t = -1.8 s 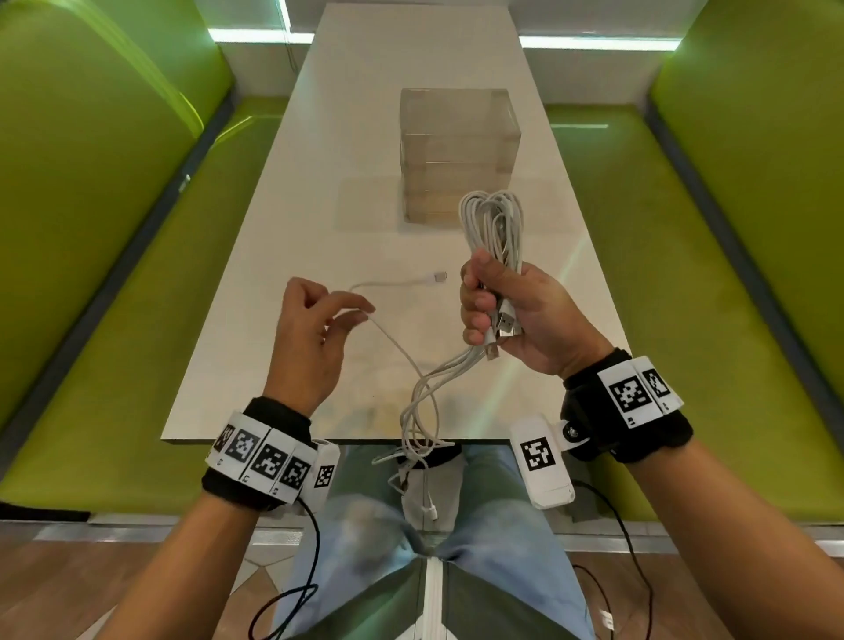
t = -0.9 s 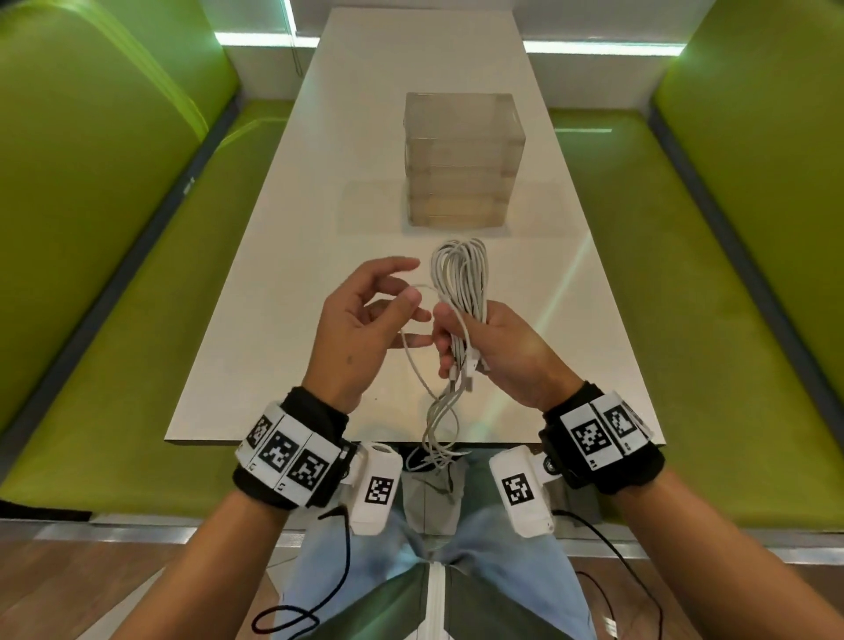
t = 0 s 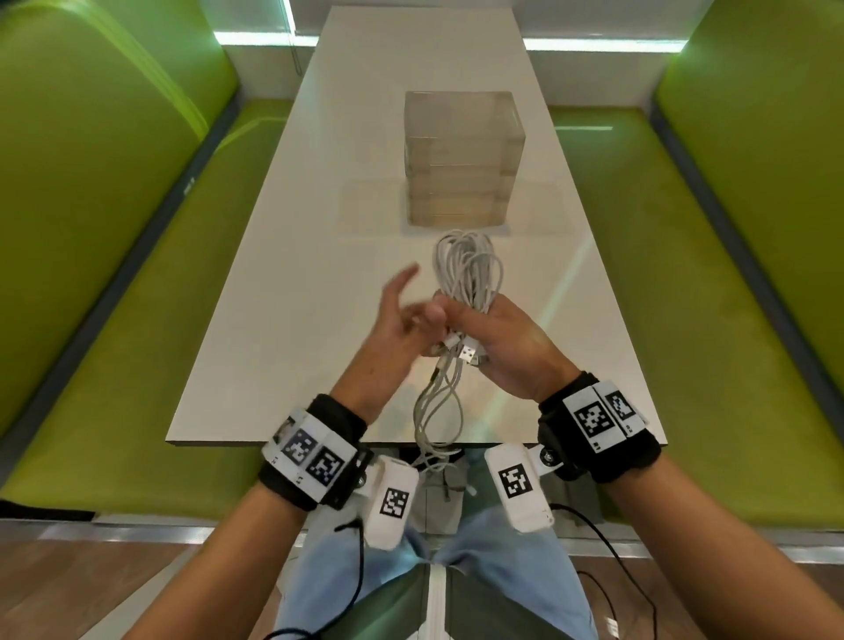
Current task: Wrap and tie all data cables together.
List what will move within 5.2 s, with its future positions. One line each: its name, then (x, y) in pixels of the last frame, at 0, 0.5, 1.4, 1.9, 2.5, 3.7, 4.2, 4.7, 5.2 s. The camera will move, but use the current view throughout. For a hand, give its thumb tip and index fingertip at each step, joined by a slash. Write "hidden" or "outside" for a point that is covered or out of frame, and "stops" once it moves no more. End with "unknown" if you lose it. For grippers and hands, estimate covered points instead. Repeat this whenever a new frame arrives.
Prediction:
bundle of white data cables: (466, 301) (505, 261) (449, 371) (449, 370) (451, 294) (462, 296) (484, 282) (496, 254) (492, 252)
left hand: (453, 303)/(430, 264) (458, 353)/(453, 390) (474, 359)/(475, 388) (464, 388)/(458, 395) (401, 298)/(428, 308) (396, 309)/(411, 313) (343, 327)/(367, 300) (437, 314)/(435, 276) (489, 326)/(473, 296)
right hand: (432, 301)/(423, 321) (470, 251)/(475, 273) (458, 368)/(453, 372) (452, 405)/(466, 400) (432, 320)/(457, 333) (434, 301)/(436, 323) (453, 293)/(448, 306) (458, 261)/(462, 277) (451, 256)/(454, 281)

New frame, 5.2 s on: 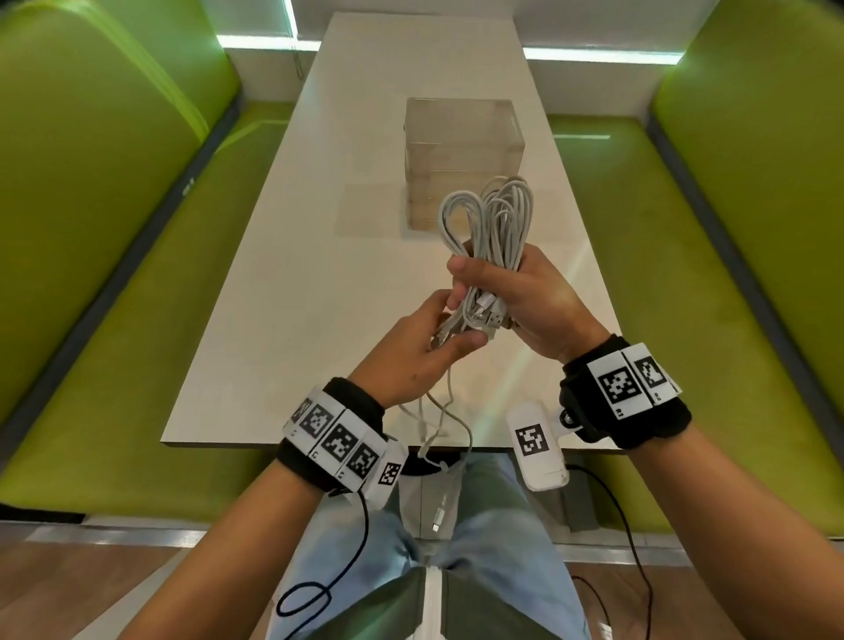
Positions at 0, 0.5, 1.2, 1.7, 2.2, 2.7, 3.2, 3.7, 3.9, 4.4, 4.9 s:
bundle of white data cables: (492, 257) (479, 302) (466, 366) (459, 377) (472, 285) (426, 315) (417, 322) (425, 321) (450, 291) (463, 301) (456, 340)
left hand: (488, 331)/(472, 301) (463, 339)/(462, 361) (493, 394)/(486, 390) (482, 404)/(476, 402) (430, 329)/(445, 359) (388, 281)/(409, 277) (443, 298)/(419, 277) (447, 295)/(426, 278) (471, 345)/(426, 288) (453, 360)/(454, 382) (446, 373)/(434, 334)
right hand: (451, 261)/(454, 286) (472, 349)/(492, 339) (472, 371)/(461, 365) (465, 401)/(468, 396) (465, 315)/(481, 314) (397, 365)/(422, 341) (403, 355)/(410, 347) (411, 349)/(417, 353) (425, 323)/(430, 328) (453, 341)/(456, 337) (453, 385)/(460, 371)

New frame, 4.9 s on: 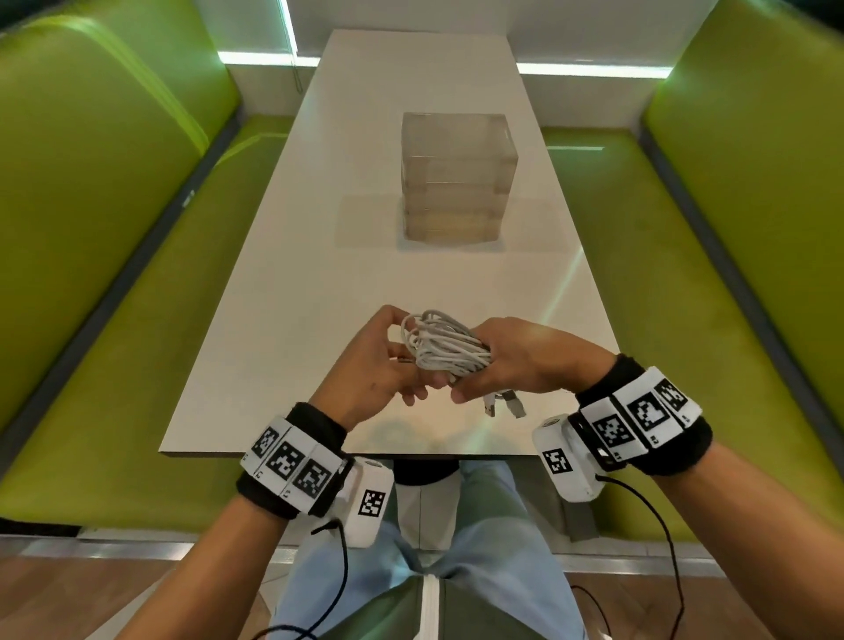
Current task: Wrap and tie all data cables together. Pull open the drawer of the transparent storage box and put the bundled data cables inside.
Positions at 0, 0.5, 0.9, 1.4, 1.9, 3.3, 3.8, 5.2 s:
bundle of white data cables: (451, 348) (453, 322) (410, 350) (400, 339) (354, 292) (362, 315) (361, 315) (415, 348)
transparent storage box: (458, 177) (458, 177) (458, 177) (458, 177) (458, 177) (437, 257) (433, 257) (428, 253)
clear drawer with yellow handle: hidden hidden hidden hidden hidden (435, 334) (433, 353) (415, 384)
left hand: (441, 381)/(429, 343) (433, 324)/(401, 285) (437, 322)/(434, 308) (420, 299)/(406, 305) (372, 256)/(359, 257) (402, 285)/(407, 271) (399, 281)/(399, 268) (394, 284)/(393, 247)
right hand: (448, 392)/(456, 379) (426, 358)/(429, 360) (383, 386)/(383, 380) (378, 372)/(391, 388) (401, 186)/(418, 150) (443, 372)/(429, 348) (425, 399)/(424, 377) (398, 380)/(399, 361)

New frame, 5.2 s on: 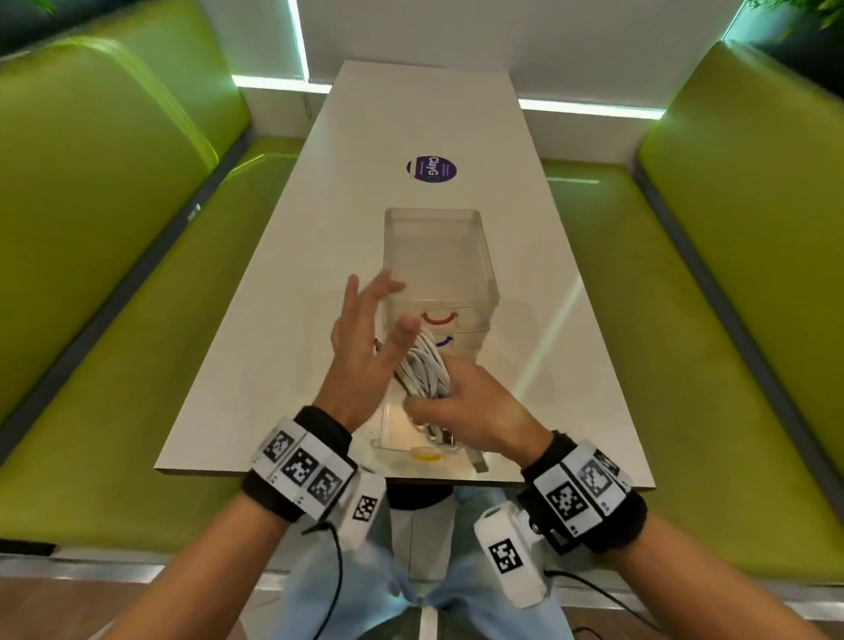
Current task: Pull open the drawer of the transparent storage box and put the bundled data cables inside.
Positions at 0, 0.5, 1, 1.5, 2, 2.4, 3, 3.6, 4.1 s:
bundle of white data cables: (425, 373) (425, 365) (420, 382) (420, 380) (419, 375) (409, 366) (409, 366) hidden hidden
clear drawer with yellow handle: (425, 416) (425, 416) (423, 404) (424, 403) (429, 397) (427, 378) (430, 360) (428, 366) (425, 367)
left hand: (407, 311)/(404, 273) (415, 309)/(431, 272) (418, 308)/(431, 271) (416, 310)/(431, 273) (419, 309)/(432, 272) (413, 311)/(431, 274) stops
right hand: (404, 404)/(404, 385) (449, 398)/(450, 393) (403, 413)/(434, 359) (404, 452)/(400, 371) (429, 435)/(413, 364) (441, 395)/(419, 357) (448, 396)/(429, 386) (429, 386)/(407, 381) (445, 416)/(424, 379)

